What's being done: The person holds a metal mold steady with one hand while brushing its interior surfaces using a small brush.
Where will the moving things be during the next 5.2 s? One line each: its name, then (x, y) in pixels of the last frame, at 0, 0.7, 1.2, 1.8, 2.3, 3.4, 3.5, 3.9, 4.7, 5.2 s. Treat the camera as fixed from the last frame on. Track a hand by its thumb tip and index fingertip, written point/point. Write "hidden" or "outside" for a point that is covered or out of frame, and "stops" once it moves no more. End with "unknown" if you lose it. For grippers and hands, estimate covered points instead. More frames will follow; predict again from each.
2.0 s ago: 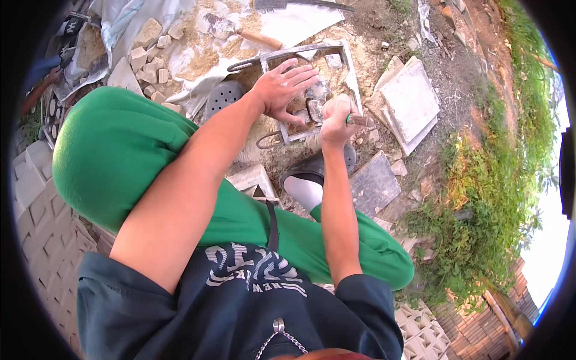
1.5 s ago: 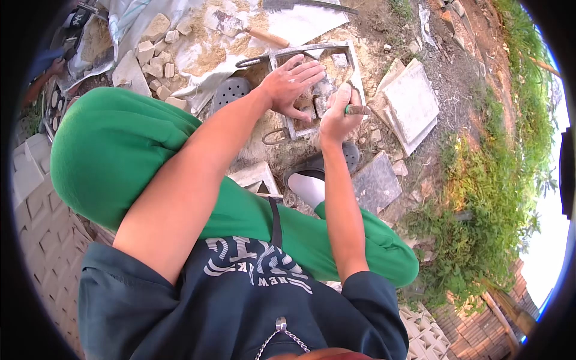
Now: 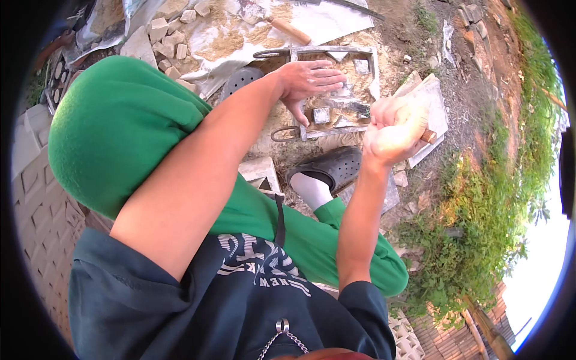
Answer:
wooden-handled tool with green band: (374, 114) (351, 111) (348, 111) (352, 113) (362, 134) (350, 109) (349, 108) (346, 134) (345, 132) (336, 128)
left hand: (304, 124)/(341, 83) (304, 122)/(342, 80) (302, 124)/(341, 82) (296, 126)/(341, 86) (294, 140)/(339, 95) (290, 113)/(334, 79) (289, 114)/(332, 83) (292, 127)/(322, 107) (291, 118)/(343, 90) (292, 114)/(345, 91)
right hand: (421, 103)/(393, 124) (372, 95)/(355, 116) (372, 92)/(359, 116) (373, 93)/(353, 108) (394, 120)/(377, 138) (375, 79)/(362, 101) (374, 81)/(362, 103) (370, 110)/(362, 134) (362, 115)/(346, 134) (340, 115)/(333, 131)

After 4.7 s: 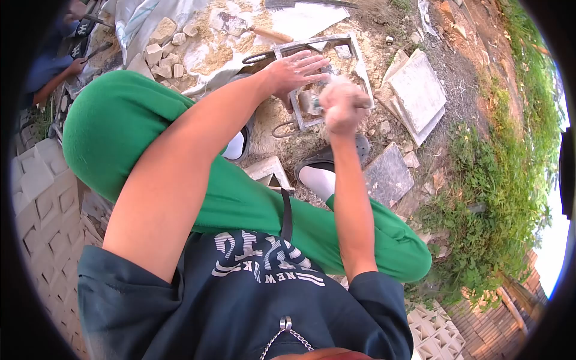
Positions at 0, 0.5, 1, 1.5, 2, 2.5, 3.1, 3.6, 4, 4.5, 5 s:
wooden-handled tool with green band: (329, 103) (321, 101) (327, 101) (326, 107) (323, 108) (325, 106) (322, 107) (335, 96) (339, 90) (344, 95) (346, 92)
left hand: (286, 111)/(329, 75) (287, 108)/(330, 75) (284, 105)/(331, 74) (289, 105)/(330, 74) (288, 104)/(330, 71) (287, 111)/(330, 75) (292, 106)/(331, 70) (288, 108)/(317, 58) stops
right hand: (341, 82)/(332, 104) (322, 88)/(320, 106) (334, 89)/(328, 109) (316, 98)/(318, 112) (323, 95)/(319, 111) (333, 94)/(332, 113) (314, 94)/(317, 109) (340, 76)/(332, 92) (352, 69)/(339, 87) (353, 73)/(345, 92) (352, 74)/(340, 88)

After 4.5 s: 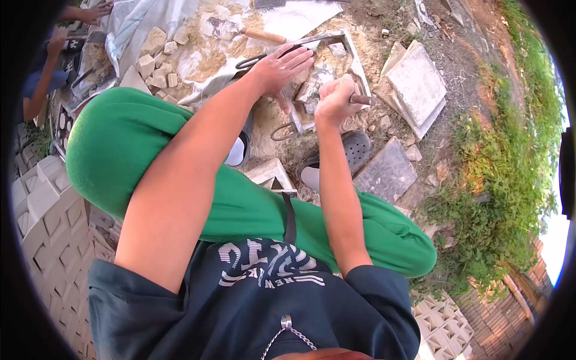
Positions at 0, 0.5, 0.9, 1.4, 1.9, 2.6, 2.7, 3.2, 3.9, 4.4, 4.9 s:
wooden-handled tool with green band: (339, 98) (341, 95) (346, 88) (327, 98) (315, 104) (324, 104) (330, 103) (334, 90) (348, 75) (352, 74) (389, 95)
right hand: (348, 74)/(340, 95) (347, 75)/(335, 91) (359, 65)/(348, 86) (327, 79)/(320, 99) (302, 88)/(306, 106) (327, 76)/(317, 100) (345, 72)/(334, 96) (344, 68)/(338, 91) (351, 46)/(351, 74) (346, 54)/(343, 76) (415, 71)/(405, 93)

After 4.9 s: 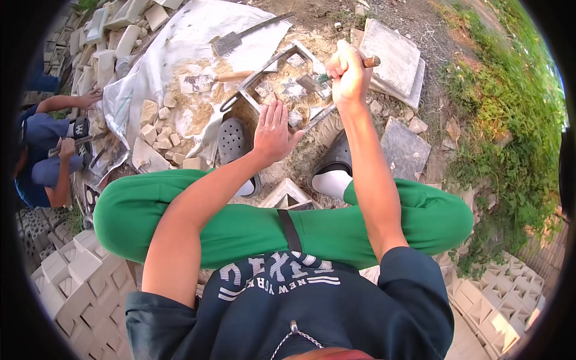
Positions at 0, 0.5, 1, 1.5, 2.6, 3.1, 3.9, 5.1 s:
wooden-handled tool with green band: (329, 76) (281, 87) (275, 86) (278, 88) (276, 78) (284, 87) (284, 91) (260, 76)
left hand: (302, 134)/(283, 105) (277, 122)/(253, 78) (276, 123)/(255, 77) (273, 125)/(253, 76) unknown
right hand: (341, 43)/(343, 66) (279, 60)/(281, 85) (270, 64)/(272, 87) (277, 63)/(275, 84) (284, 44)/(294, 68) (299, 57)/(301, 84) (290, 62)/(295, 87) (253, 62)/(265, 80)

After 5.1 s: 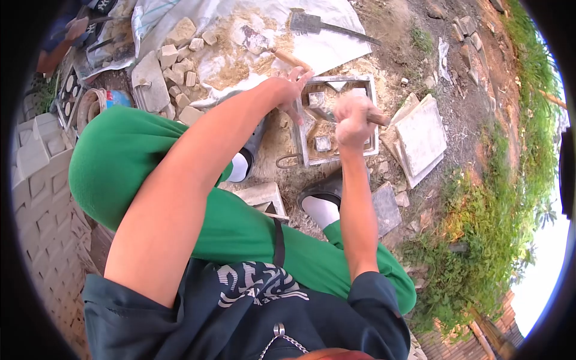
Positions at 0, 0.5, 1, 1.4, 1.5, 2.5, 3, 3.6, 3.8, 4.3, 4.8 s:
wooden-handled tool with green band: (347, 110) (351, 116) (345, 111) (328, 104) (331, 97) (365, 100) (358, 99) (344, 92) (344, 86) (344, 88) (352, 90)
right hand: (352, 93)/(347, 116) (361, 98)/(353, 121) (365, 93)/(351, 112) (332, 84)/(328, 104) (340, 71)/(332, 97) (387, 81)/(377, 103) (365, 87)/(357, 104) (358, 73)/(346, 90) (354, 62)/(342, 88) (366, 70)/(350, 89) (378, 74)/(365, 95)

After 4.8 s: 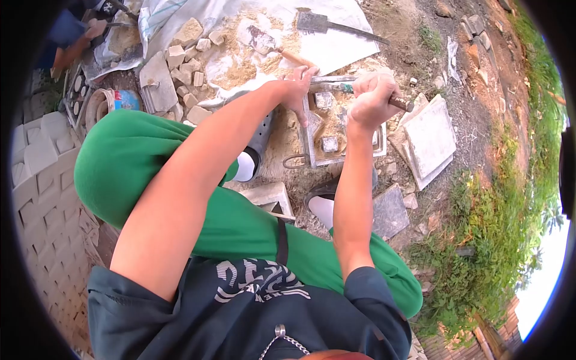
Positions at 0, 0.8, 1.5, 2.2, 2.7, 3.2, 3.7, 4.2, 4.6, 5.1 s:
wooden-handled tool with green band: (356, 90) (349, 99) (338, 91) (340, 97) (376, 105) (403, 118) (392, 107) (380, 108) (420, 153) (375, 140)
left hand: (303, 126)/(313, 67) (302, 127)/(311, 67) (302, 127)/(306, 70) (303, 127)/(303, 75) (302, 127)/(304, 75) (326, 125)/(324, 69) (325, 133)/(336, 105) (316, 136)/(326, 113) (317, 136)/(317, 113) (308, 133)/(312, 86)
right hand: (383, 73)/(369, 95) (368, 92)/(359, 114) (346, 77)/(336, 91) (347, 76)/(337, 90) (395, 84)/(382, 104) (441, 102)/(411, 115) (395, 90)/(384, 109) (396, 83)/(375, 103) (447, 124)/(418, 139) (386, 122)/(372, 138)

